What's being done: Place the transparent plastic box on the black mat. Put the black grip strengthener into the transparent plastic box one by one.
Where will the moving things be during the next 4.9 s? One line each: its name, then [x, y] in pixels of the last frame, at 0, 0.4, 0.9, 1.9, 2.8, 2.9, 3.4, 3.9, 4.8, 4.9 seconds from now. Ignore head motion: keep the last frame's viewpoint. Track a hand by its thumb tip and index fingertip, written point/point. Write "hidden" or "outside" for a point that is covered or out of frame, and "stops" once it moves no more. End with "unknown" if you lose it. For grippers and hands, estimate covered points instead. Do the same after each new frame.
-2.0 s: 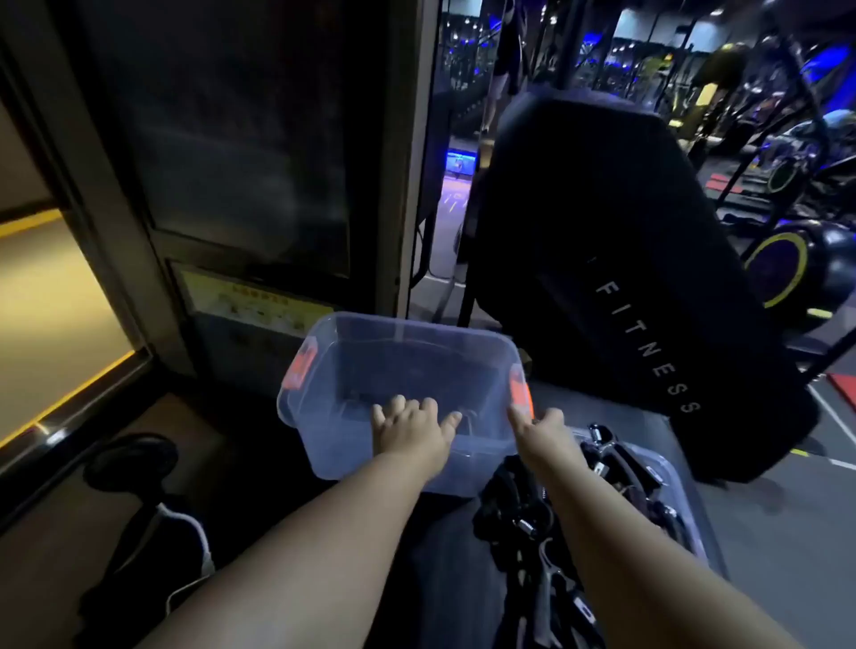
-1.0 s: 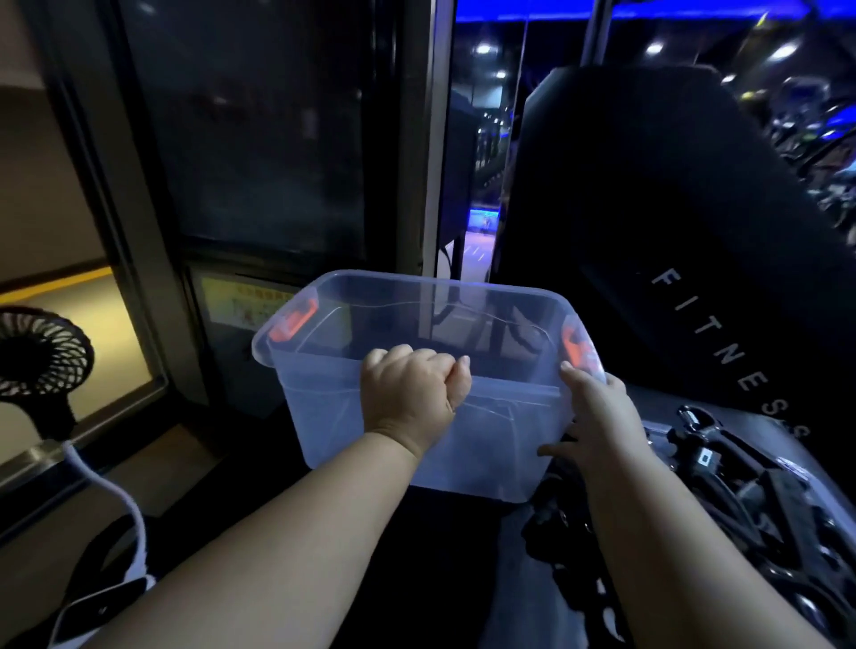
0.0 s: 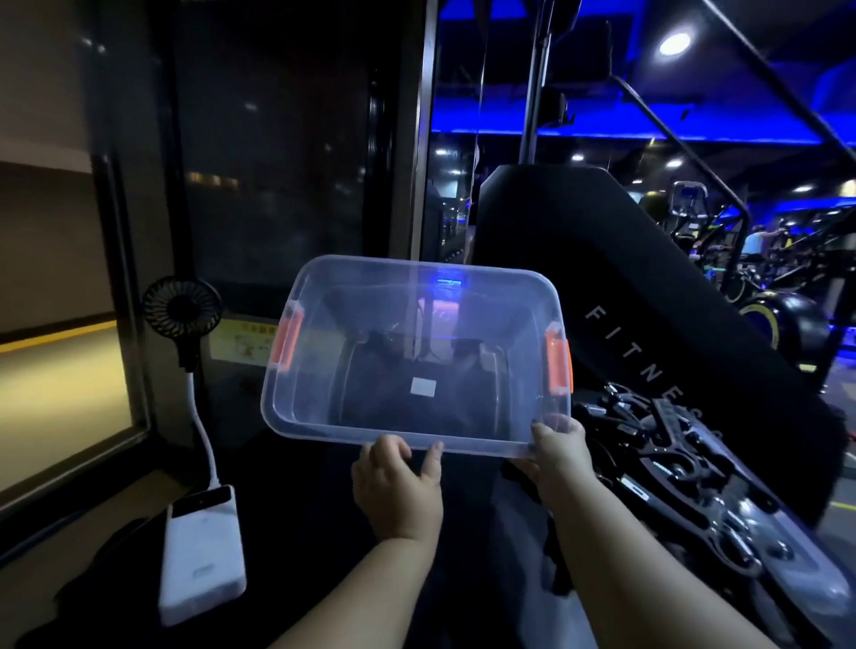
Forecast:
transparent plastic box with orange latches: [420, 359] [416, 379] [410, 378] [406, 379] stops
black grip strengthener: hidden hidden hidden hidden [666, 508] [658, 510] [674, 513] [625, 504] [525, 538] [524, 537]
left hand: [438, 443]/[407, 461] [431, 459]/[422, 485] [451, 470]/[433, 483] [448, 473]/[442, 483] [449, 473]/[446, 484] [449, 473]/[446, 485] [448, 472]/[442, 484] [447, 473]/[441, 483] [439, 470]/[438, 484] [440, 471]/[437, 485]
right hand: [533, 422]/[538, 418] [529, 447]/[537, 461] [532, 455]/[539, 470] [624, 484]/[627, 477] [675, 546]/[709, 527] [673, 553]/[703, 525] [680, 524]/[709, 521] [631, 471]/[654, 473] [532, 525]/[551, 498] [534, 530]/[548, 498]

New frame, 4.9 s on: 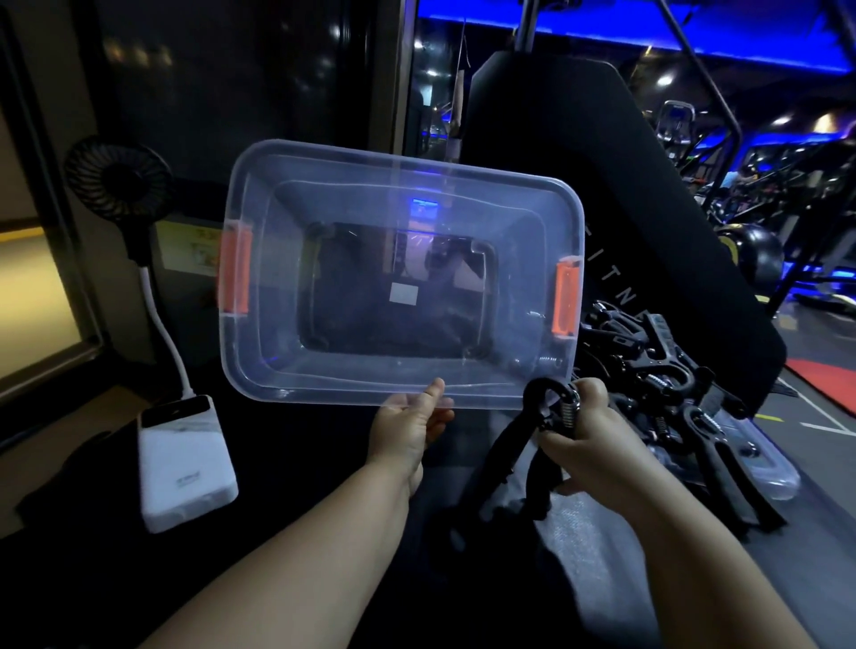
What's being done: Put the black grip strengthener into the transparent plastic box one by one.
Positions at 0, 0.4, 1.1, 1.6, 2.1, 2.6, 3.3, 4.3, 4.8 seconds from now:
black grip strengthener: [531, 440] [539, 421] [502, 327] [486, 326] [484, 323] [485, 323] [485, 323] [495, 316] [495, 316]
left hand: [441, 379]/[437, 393] [440, 381]/[436, 395] [440, 383]/[432, 400] [416, 373]/[432, 395] stops
right hand: [541, 433]/[558, 403] [548, 425]/[563, 379] [514, 320]/[533, 267] [496, 316]/[503, 267] [501, 312]/[499, 268] [495, 312]/[507, 275] [472, 333]/[492, 278] [584, 398]/[605, 393] [574, 414]/[598, 397]

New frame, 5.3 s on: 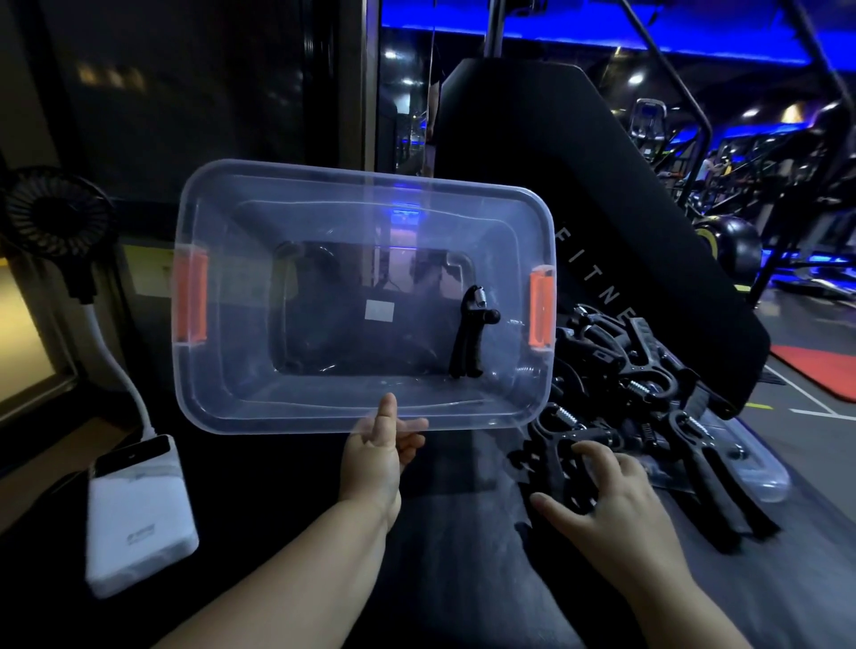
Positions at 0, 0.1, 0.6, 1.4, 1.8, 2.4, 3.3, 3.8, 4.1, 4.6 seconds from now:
black grip strengthener: [554, 462] [554, 462] [558, 482] [546, 496] [525, 477] [499, 457] [452, 338] [448, 333] stops
right hand: [533, 502]/[567, 448] [540, 485]/[570, 447] [555, 482]/[564, 463] [556, 518]/[551, 476] [523, 470]/[552, 471] [520, 441]/[522, 443] [448, 315]/[452, 303] [451, 316]/[460, 305] [454, 312]/[457, 307] [445, 330]/[451, 297]

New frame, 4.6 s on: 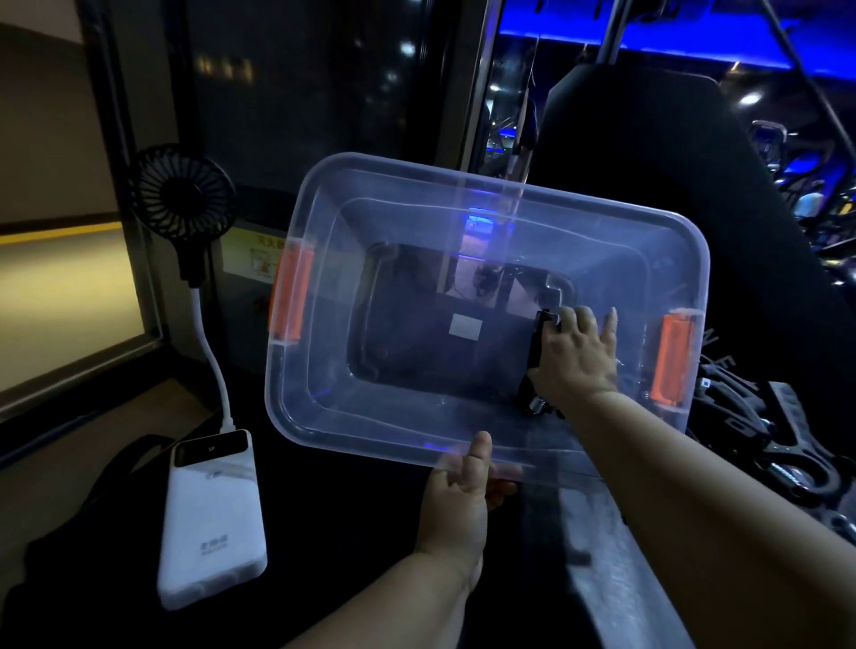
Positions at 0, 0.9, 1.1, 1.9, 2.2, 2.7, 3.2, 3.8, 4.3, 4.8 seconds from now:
black grip strengthener: hidden hidden hidden hidden [676, 515] [680, 532] [685, 529] [702, 573] [756, 628] [794, 608]
left hand: [484, 434]/[494, 442] [483, 435]/[496, 450] [482, 434]/[495, 448] [482, 434]/[489, 449] [484, 435]/[494, 448] [482, 434]/[493, 452] [484, 435]/[495, 462] [484, 433]/[496, 459] [484, 435]/[494, 463] [485, 434]/[495, 466]
right hand: [539, 361]/[550, 324] [529, 401]/[528, 341] [530, 405]/[529, 342] [669, 463]/[677, 463] [676, 509]/[693, 485] [695, 519]/[702, 516] [644, 539]/[685, 512] [664, 595]/[727, 545] outside/[749, 578] [793, 634]/[812, 561]

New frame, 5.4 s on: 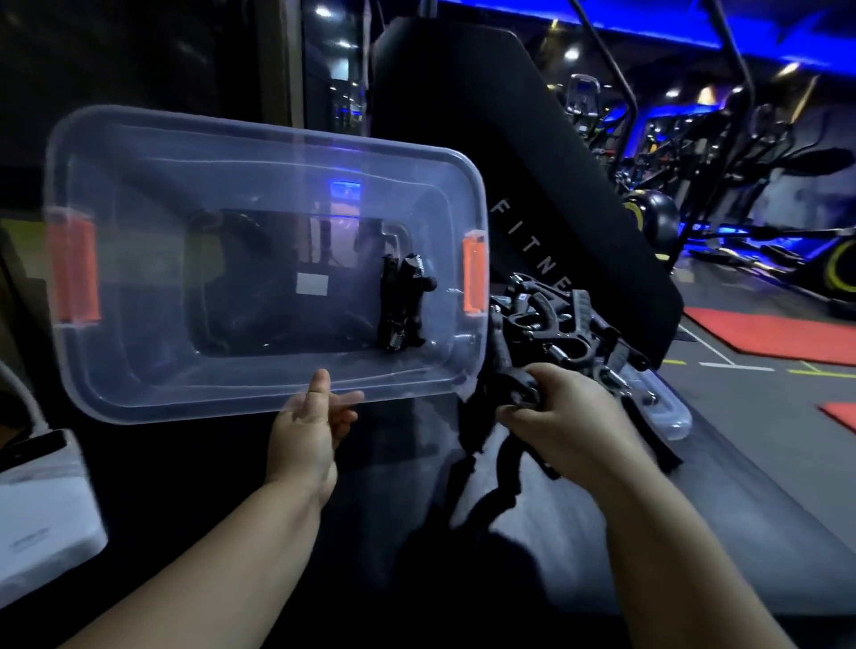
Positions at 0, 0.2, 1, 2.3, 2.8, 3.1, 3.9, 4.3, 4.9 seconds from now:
transparent plastic box with orange latches: [277, 269] [292, 273] [274, 269] [287, 263] [293, 263] [293, 263] [299, 262] [294, 263] [282, 266]
black grip strengthener: [506, 418] [483, 433] [442, 415] [379, 307] [379, 306] [376, 309] [385, 306] stops
right hand: [502, 413]/[514, 404] [480, 409]/[490, 406] [457, 415]/[450, 352] [381, 303]/[387, 246] [377, 301]/[394, 247] [372, 298]/[376, 248] [371, 314]/[382, 256] [354, 319]/[370, 250] [430, 345]/[440, 345]

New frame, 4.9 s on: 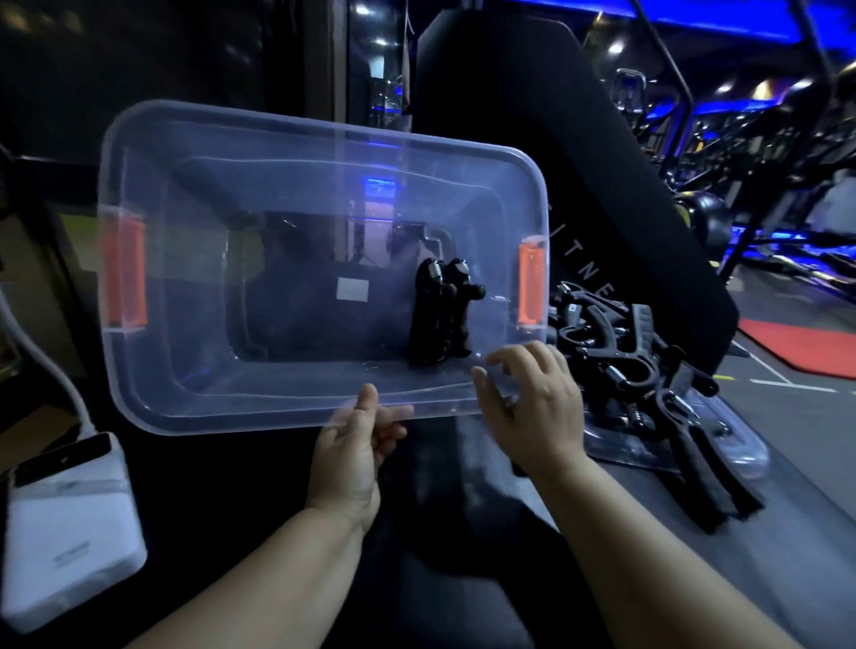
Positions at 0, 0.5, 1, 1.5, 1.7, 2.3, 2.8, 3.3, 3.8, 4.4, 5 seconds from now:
black grip strengthener: hidden [555, 375] [567, 394] [556, 419] [565, 432] [558, 433] [537, 441] [526, 436] [522, 435] [438, 313] [409, 319]
right hand: [483, 363]/[493, 362] [545, 373]/[562, 363] [577, 369]/[581, 364] [581, 364]/[596, 383] [580, 370]/[595, 393] [558, 427]/[580, 378] [523, 407]/[547, 374] [521, 441]/[597, 327] [517, 477]/[547, 351] [443, 337]/[475, 240] [422, 324]/[422, 252]

